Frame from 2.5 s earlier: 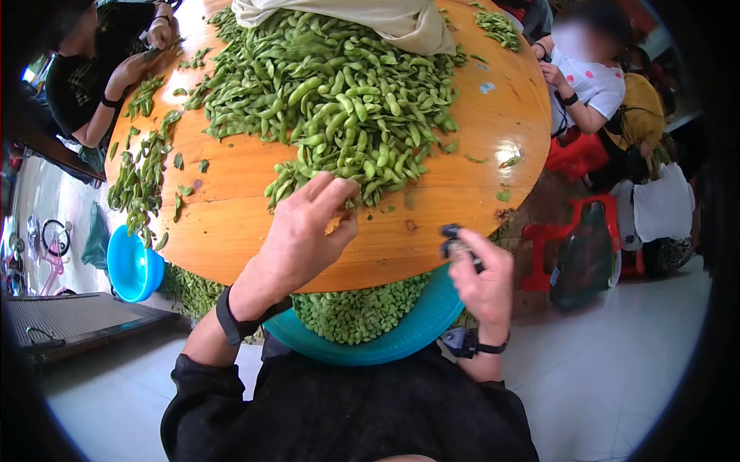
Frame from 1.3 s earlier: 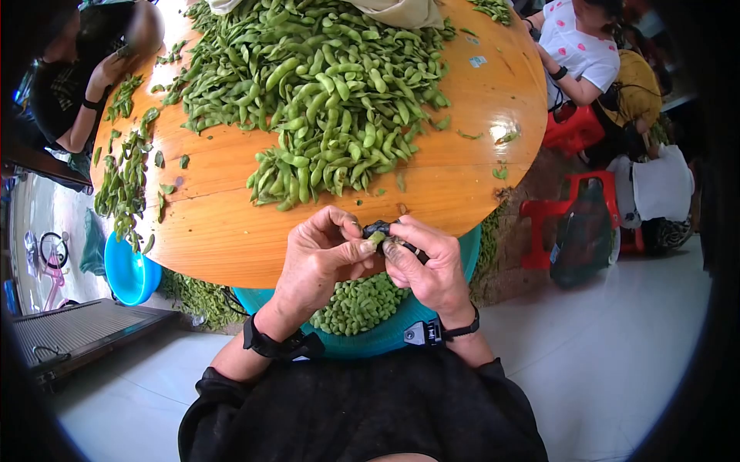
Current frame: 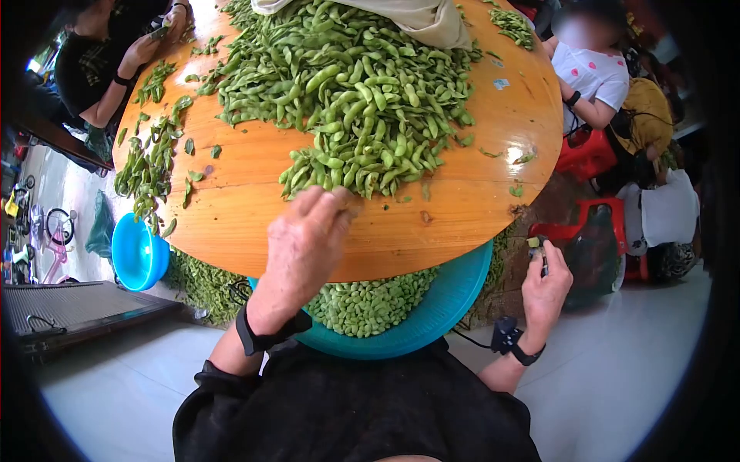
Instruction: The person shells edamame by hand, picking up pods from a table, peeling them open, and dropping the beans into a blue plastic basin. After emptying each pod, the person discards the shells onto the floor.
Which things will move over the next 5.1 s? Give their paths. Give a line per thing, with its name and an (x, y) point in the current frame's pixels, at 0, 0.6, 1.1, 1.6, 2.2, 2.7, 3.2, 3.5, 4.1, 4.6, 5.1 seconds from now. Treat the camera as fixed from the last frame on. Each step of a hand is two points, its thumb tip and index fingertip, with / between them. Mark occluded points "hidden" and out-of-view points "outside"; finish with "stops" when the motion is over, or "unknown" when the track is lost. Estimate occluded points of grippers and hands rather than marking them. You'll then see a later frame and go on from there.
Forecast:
small black shelling tool: (540, 253) (428, 233) (406, 231) (417, 241) (412, 241) (413, 244) (546, 258) (471, 246) (417, 244) (420, 248) (427, 245)
green edamame pod: hidden hidden (390, 232) (398, 247) (392, 239) (387, 247) hidden hidden hidden hidden hidden
left hand: (353, 219)/(351, 193) (329, 199)/(333, 188) (377, 246)/(374, 242) (402, 261)/(398, 253) (394, 242)/(400, 255) (384, 246)/(395, 249) (345, 204)/(336, 199) (332, 205)/(322, 196) (384, 247)/(383, 235) (394, 256)/(384, 236) (396, 257)/(394, 248)
right hand: (541, 256)/(545, 240) (423, 243)/(417, 223) (402, 243)/(390, 227) (410, 250)/(400, 239) (406, 250)/(408, 234) (406, 253)/(404, 240) (540, 263)/(541, 248) (469, 254)/(464, 237) (407, 250)/(393, 234) (409, 254)/(398, 239) (422, 254)/(410, 236)

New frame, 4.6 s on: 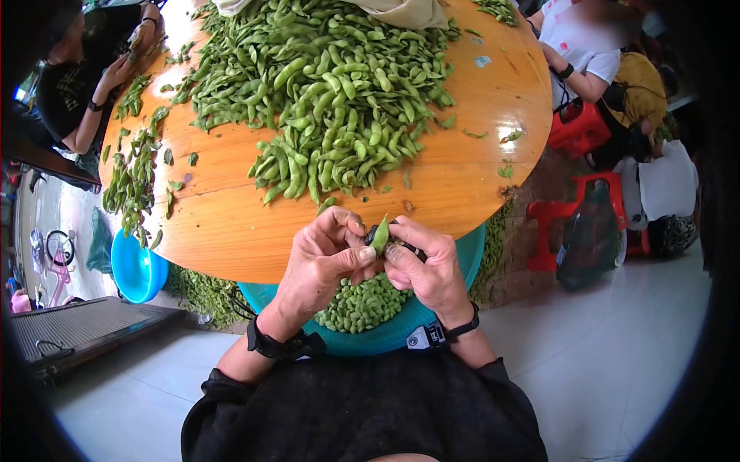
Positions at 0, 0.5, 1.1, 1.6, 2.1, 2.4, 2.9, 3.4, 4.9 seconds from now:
small black shelling tool: (400, 240) (408, 236) (407, 240) (400, 243) (409, 237) (415, 238) (406, 240) (541, 250) (396, 241)
green edamame pod: (380, 236) (388, 238) (393, 253) (384, 238) (388, 233) (394, 237) (386, 238) (522, 245) hidden
green edamame pod: (327, 204) (327, 204) (327, 204) (327, 204) (327, 204) (327, 204) (327, 204) (327, 204) (375, 241)
left hand: (372, 251)/(360, 231) (377, 251)/(374, 242) (378, 264)/(377, 259) (380, 242)/(382, 238) (379, 237)/(388, 240) (378, 244)/(375, 247) (378, 243)/(383, 248) (391, 297)/(394, 290) (362, 236)/(360, 229)
right hand: (388, 248)/(377, 233) (402, 247)/(390, 228) (411, 258)/(397, 238) (394, 251)/(396, 236) (397, 242)/(399, 227) (398, 249)/(401, 232) (390, 253)/(386, 235) (528, 254)/(529, 241) (389, 247)/(375, 235)

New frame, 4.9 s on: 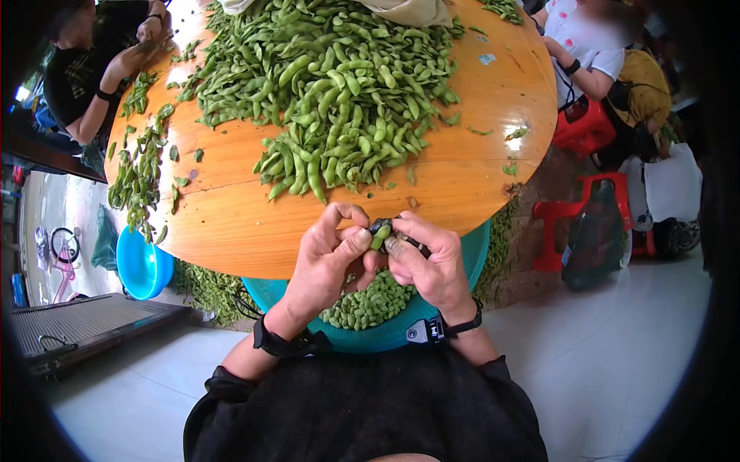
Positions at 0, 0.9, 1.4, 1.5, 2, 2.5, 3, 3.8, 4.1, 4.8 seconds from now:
small black shelling tool: (400, 237) (406, 242) (400, 239) (403, 236) (397, 232) (549, 239) (533, 235) (408, 217) (412, 219) (405, 239)
green edamame pod: (379, 237) (384, 237) (383, 233) (380, 230) (373, 230) (540, 225) hidden hidden hidden hidden
green edamame pod: hidden hidden hidden hidden hidden hidden hidden (391, 201) (396, 212) (376, 226)
left hand: (366, 231)/(364, 225) (377, 238)/(388, 231) (370, 235)/(389, 220) (369, 240)/(389, 221) (369, 242)/(391, 215) (332, 206)/(329, 187) (309, 206)/(307, 185) (374, 232)/(370, 218) (374, 231)/(372, 223) (376, 232)/(364, 224)
right hand: (392, 242)/(379, 230) (400, 249)/(395, 234) (398, 242)/(397, 224) (399, 241)/(399, 223) (394, 239)/(392, 222) (543, 241)/(548, 226) (529, 235)/(534, 218) (401, 222)/(385, 211) (405, 224)/(390, 214) (392, 245)/(387, 233)

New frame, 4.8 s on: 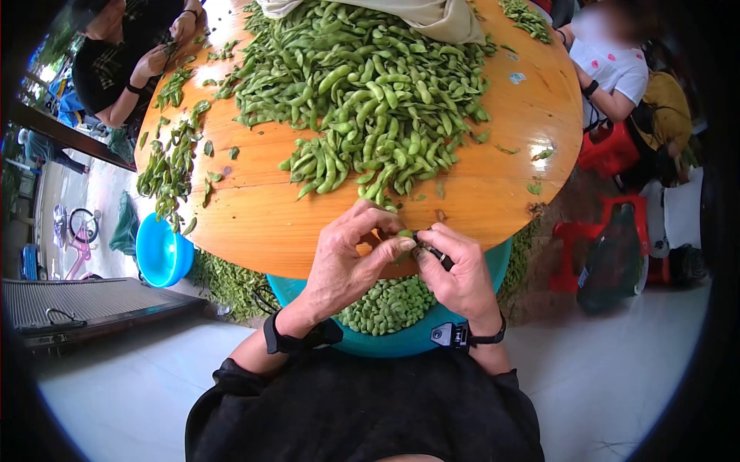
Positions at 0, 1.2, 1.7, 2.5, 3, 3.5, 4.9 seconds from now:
small black shelling tool: (431, 249) (423, 241) (419, 236) (434, 218) (439, 230) (440, 242) (442, 237)
green edamame pod: (406, 236) (403, 223) (398, 226) (411, 216) (411, 221) (409, 240) hidden
left hand: (406, 241)/(395, 232) (402, 223)/(414, 211) (391, 217)/(410, 219) (406, 221)/(425, 207) (397, 224)/(413, 217) (397, 238)/(418, 225) (375, 232)/(374, 221)
right hand: (419, 254)/(415, 242) (421, 246)/(420, 227) (418, 241)/(417, 223) (430, 235)/(430, 215) (427, 233)/(426, 218) (430, 247)/(419, 232) (441, 244)/(432, 230)

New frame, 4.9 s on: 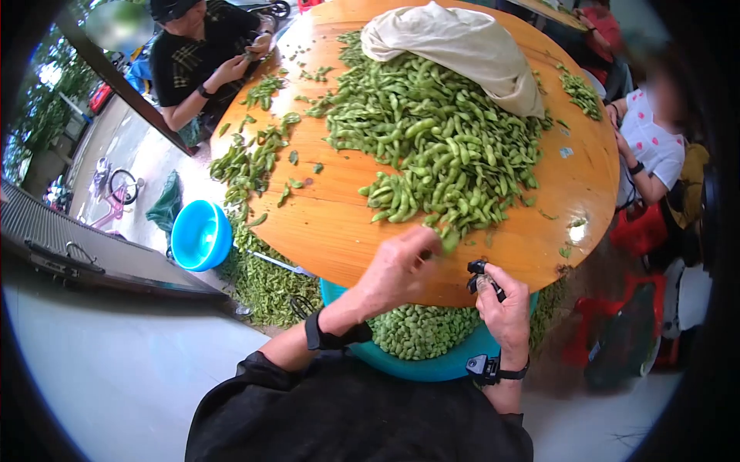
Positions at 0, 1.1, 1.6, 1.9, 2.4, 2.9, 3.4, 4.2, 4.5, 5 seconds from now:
small black shelling tool: (484, 277) (478, 283) (475, 285) (475, 288) (471, 278) (539, 292) (528, 293) (471, 281) (474, 286) (476, 288)
green edamame pod: (449, 241) (468, 284) (459, 277) (459, 277) (455, 278) (525, 284) hidden hidden hidden hidden
left hand: (434, 261)/(437, 252) (459, 295)/(451, 285) (456, 292)/(447, 281) (450, 271)/(446, 281) (450, 282)/(460, 278) (447, 322)/(461, 320) (429, 238)/(432, 225) (445, 279)/(444, 269) (446, 287)/(446, 276) (461, 287)/(456, 272)
right hand: (482, 282)/(477, 270) (477, 289)/(467, 276) (467, 286)/(464, 276) (466, 290)/(468, 278) (468, 289)/(472, 276) (532, 295)/(534, 284) (525, 295)/(527, 280) (463, 284)/(454, 267) (465, 287)/(454, 278) (465, 291)/(458, 283)

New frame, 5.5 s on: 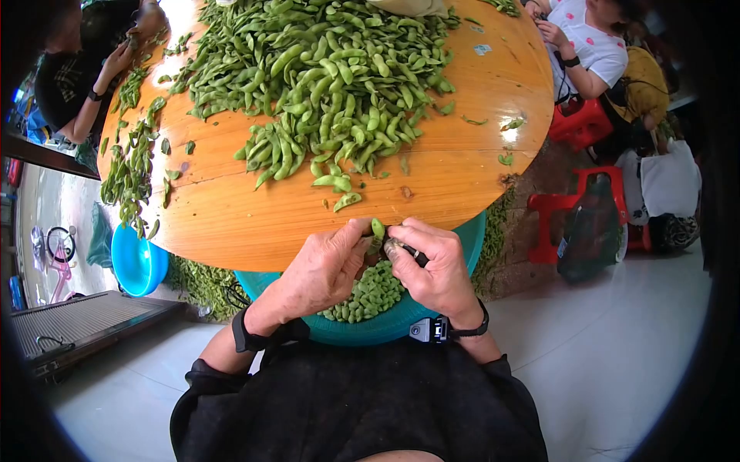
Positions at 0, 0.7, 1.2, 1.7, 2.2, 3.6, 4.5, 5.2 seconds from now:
small black shelling tool: (405, 247) (408, 253) (406, 248) (409, 255) (404, 250) (398, 247) (466, 219) (394, 221)
green edamame pod: (377, 230) (381, 247) (377, 247) (379, 259) (375, 251) (374, 240) hidden hidden
left hand: (370, 244)/(375, 230) (382, 233)/(383, 232) (381, 229)/(381, 227) (379, 238)/(377, 242) (375, 232)/(372, 237) (366, 244)/(370, 230) (323, 184)/(328, 168) (365, 226)/(366, 227)
right hand: (391, 250)/(387, 236) (400, 251)/(396, 234) (392, 253)/(389, 234) (392, 260)/(388, 248) (391, 257)/(386, 243) (391, 248)/(384, 232) (466, 225)/(461, 207) (388, 230)/(379, 212)

